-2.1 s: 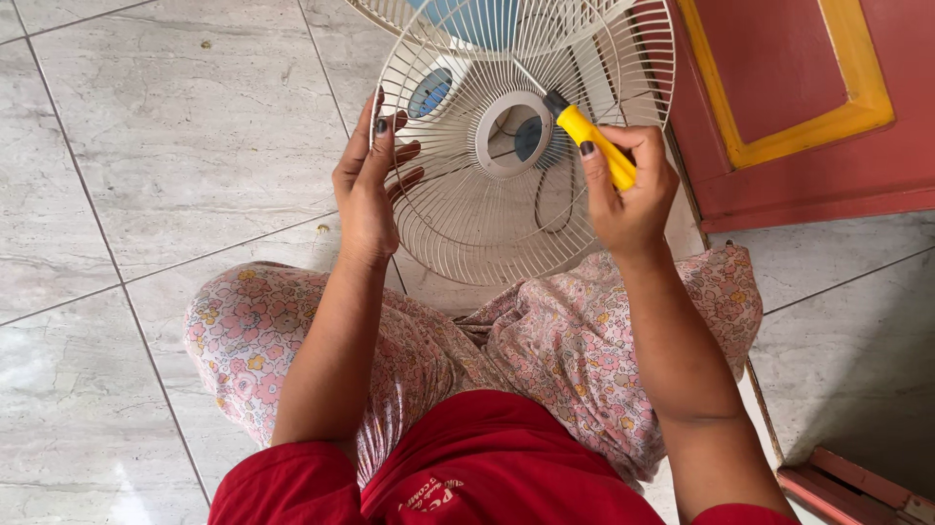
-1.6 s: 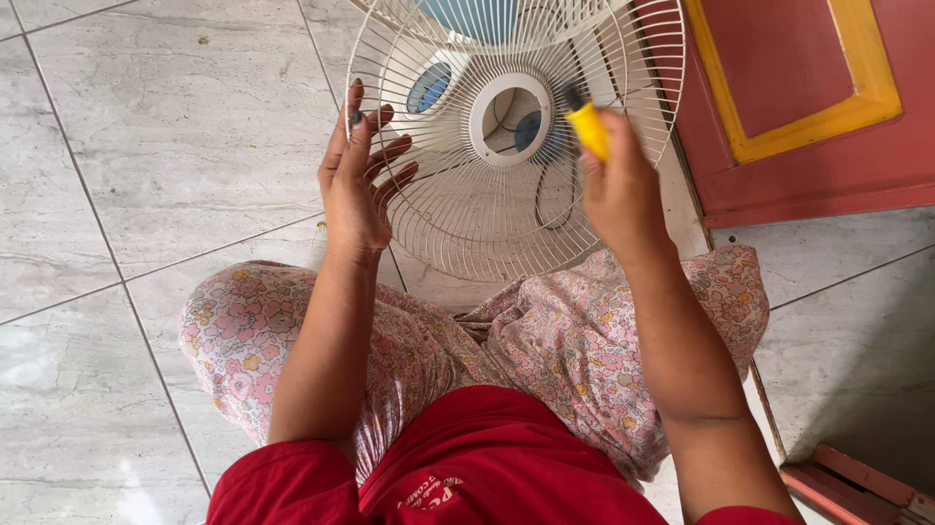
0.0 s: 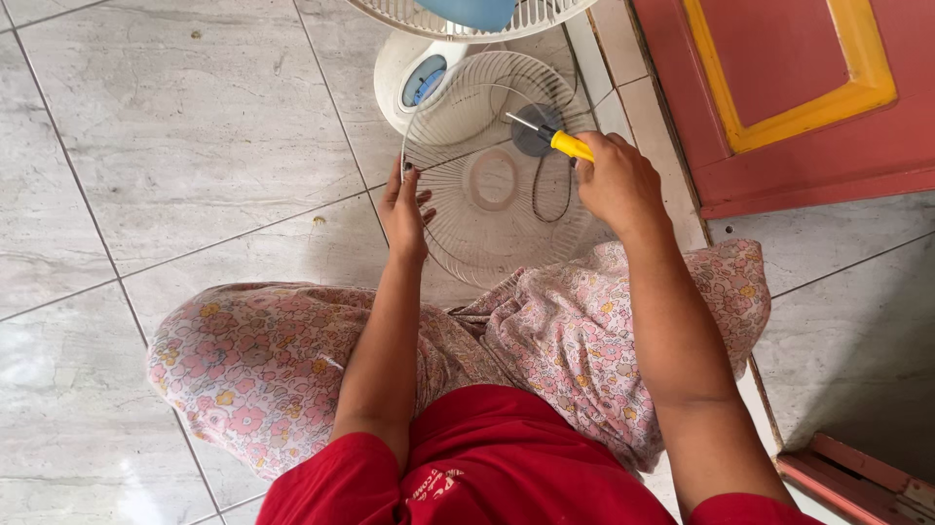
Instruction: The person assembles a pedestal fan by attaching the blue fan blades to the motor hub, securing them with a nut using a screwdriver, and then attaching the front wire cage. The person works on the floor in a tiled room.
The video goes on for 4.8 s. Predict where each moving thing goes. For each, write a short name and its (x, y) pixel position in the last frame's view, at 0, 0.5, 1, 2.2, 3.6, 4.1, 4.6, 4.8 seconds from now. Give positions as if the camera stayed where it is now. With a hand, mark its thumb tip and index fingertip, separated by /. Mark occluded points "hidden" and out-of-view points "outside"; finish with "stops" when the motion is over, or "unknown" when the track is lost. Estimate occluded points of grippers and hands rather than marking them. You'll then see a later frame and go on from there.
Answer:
white wire fan guard: (492, 178) (465, 155) (456, 159) (463, 185) (452, 188) (448, 186) stops
yellow-handled screwdriver: (557, 139) (521, 128) (511, 137) (495, 192) (485, 210) (482, 208) (479, 199) (479, 190)
left hand: (413, 171)/(402, 154) (409, 147)/(389, 132) (398, 180)/(393, 176) (415, 237)/(393, 240) (397, 230)/(381, 221) (393, 232)/(387, 226) (382, 232)/(377, 222) (374, 227)/(371, 216)
right hand: (583, 164)/(582, 138) (548, 148)/(546, 125) (538, 154)/(537, 135) (511, 207)/(515, 195) (490, 218)/(500, 206) (488, 218)/(496, 206) (484, 209)/(492, 196) (482, 201)/(489, 188)

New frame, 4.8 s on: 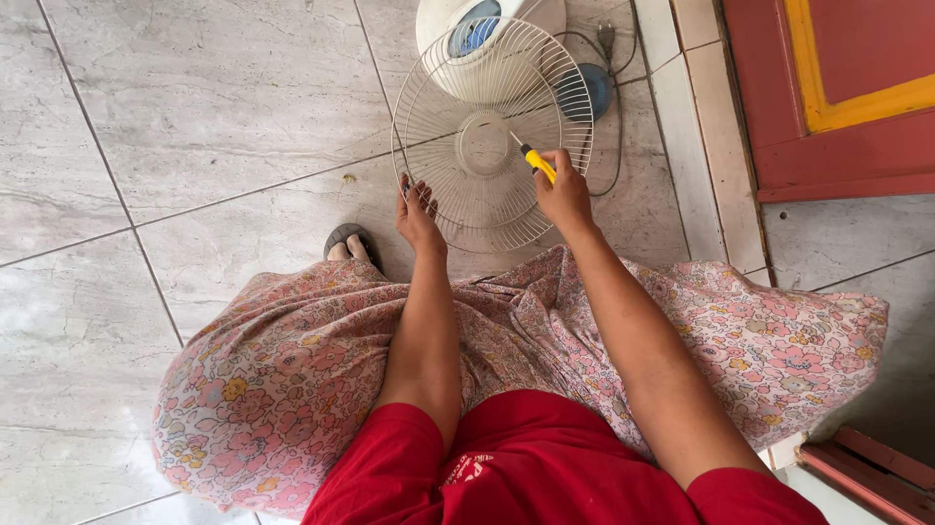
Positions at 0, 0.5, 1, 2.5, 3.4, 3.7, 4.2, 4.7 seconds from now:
yellow-handled screwdriver: (533, 157) (510, 159) (509, 159) (534, 164) stops
left hand: (410, 189)/(405, 176) (414, 179)/(409, 165) (417, 177)/(410, 163) (406, 172)/(399, 158) stops
right hand: (536, 171)/(546, 155) (521, 172)/(526, 160) (519, 172)/(524, 158) (543, 173)/(557, 162) (537, 177)/(552, 167) (536, 174)/(555, 171) (538, 174)/(557, 176) (538, 171)/(556, 181)

